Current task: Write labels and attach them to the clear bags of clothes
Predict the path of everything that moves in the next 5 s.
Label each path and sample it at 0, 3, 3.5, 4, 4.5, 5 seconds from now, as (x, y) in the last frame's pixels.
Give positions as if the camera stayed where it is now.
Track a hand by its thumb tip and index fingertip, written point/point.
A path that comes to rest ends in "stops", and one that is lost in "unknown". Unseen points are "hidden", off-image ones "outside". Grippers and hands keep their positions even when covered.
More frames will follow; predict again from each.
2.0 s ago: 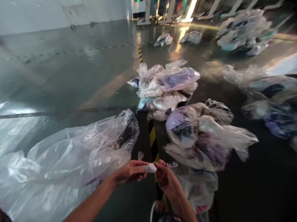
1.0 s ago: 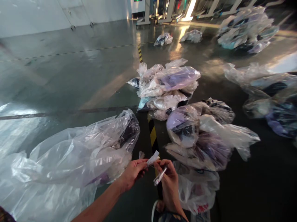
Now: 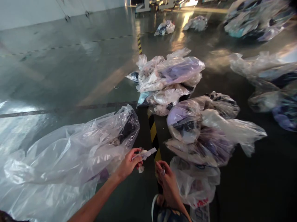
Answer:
white paper labels: (145, 154) (150, 162) (149, 165) (152, 163) (148, 160) (146, 163)
clear ballpoint pen: (162, 171) (166, 177) (171, 183) (168, 183) (169, 184) (177, 184)
left hand: (142, 157)/(142, 152) (148, 156)/(154, 161) (153, 170)/(152, 167) unknown
right hand: (156, 163)/(156, 166) (153, 168)/(152, 173) (153, 172)/(150, 175) (151, 171)/(149, 177) (154, 169)/(151, 172) (161, 169)/(157, 161)

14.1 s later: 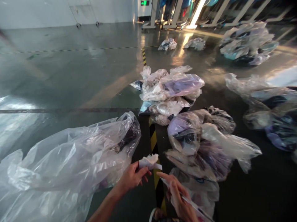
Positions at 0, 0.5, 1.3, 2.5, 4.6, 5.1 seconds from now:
white paper labels: (149, 163) (156, 175) (160, 176) (169, 183) hidden hidden
clear ballpoint pen: (186, 199) (188, 196) (190, 198) (194, 218) hidden hidden
knotted clear bag of lilac and dark clothes: (186, 133) (186, 133) (186, 133) (186, 133) (186, 133) (188, 125)
left hand: (150, 168)/(149, 170) (160, 180)/(161, 186) (163, 180)/(164, 190) (171, 187)/(173, 189) (171, 160)/(169, 157) (177, 138)/(176, 134)
right hand: (167, 179)/(157, 175) (161, 178)/(162, 182) (162, 177)/(165, 185) (175, 191)/(173, 187) unknown

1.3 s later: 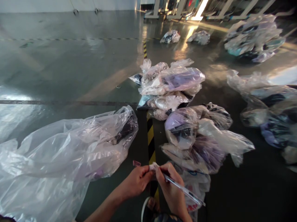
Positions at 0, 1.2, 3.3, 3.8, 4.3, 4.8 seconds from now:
white paper labels: (154, 167) (162, 174) hidden hidden hidden hidden
clear ballpoint pen: (181, 187) (184, 205) hidden hidden hidden (173, 172)
knotted clear bag of lilac and dark clothes: (183, 128) (183, 128) (183, 128) (186, 120) (159, 149) (150, 163)
left hand: (157, 170)/(158, 180) (164, 177)/(166, 179) (167, 153)/(165, 151) (174, 132)/(173, 128) (151, 174)/(155, 174) (148, 178)/(151, 165)
right hand: (156, 168)/(158, 175) (167, 181)/(167, 177) unknown

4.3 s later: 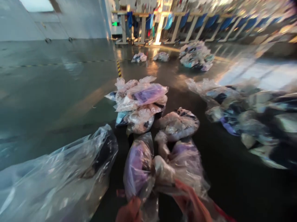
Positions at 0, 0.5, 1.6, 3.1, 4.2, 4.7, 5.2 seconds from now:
clear ballpoint pen: hidden (156, 197) (143, 195) hidden hidden (139, 179) (133, 179)
knotted clear bag of lilac and dark clothes: (142, 170) (131, 193) (131, 191) (139, 202) (132, 214) (130, 221) (125, 221)
left hand: (136, 207)/(141, 204) (129, 216)/(132, 196) (132, 212)/(137, 195) (140, 179)/(142, 160) (130, 184)/(133, 164) (125, 189)/(132, 176) (128, 181)/(131, 179)

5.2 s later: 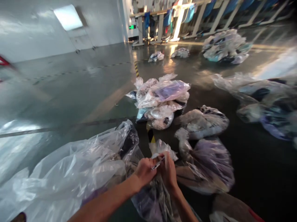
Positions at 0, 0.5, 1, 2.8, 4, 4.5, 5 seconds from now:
clear ballpoint pen: (158, 163) (152, 155) hidden (149, 155) (152, 162) (161, 151) (160, 165)
knotted clear bag of lilac and dark clothes: (153, 194) (152, 186) (148, 187) (148, 185) (147, 183) (152, 184) (144, 170)
left hand: (153, 165)/(155, 165) (143, 167)/(143, 167) (141, 160)/(142, 160) (146, 171)/(137, 172) (142, 167)/(139, 168) (147, 186)/(141, 190) unknown
right hand: (161, 159)/(160, 158) (154, 153)/(153, 152) unknown

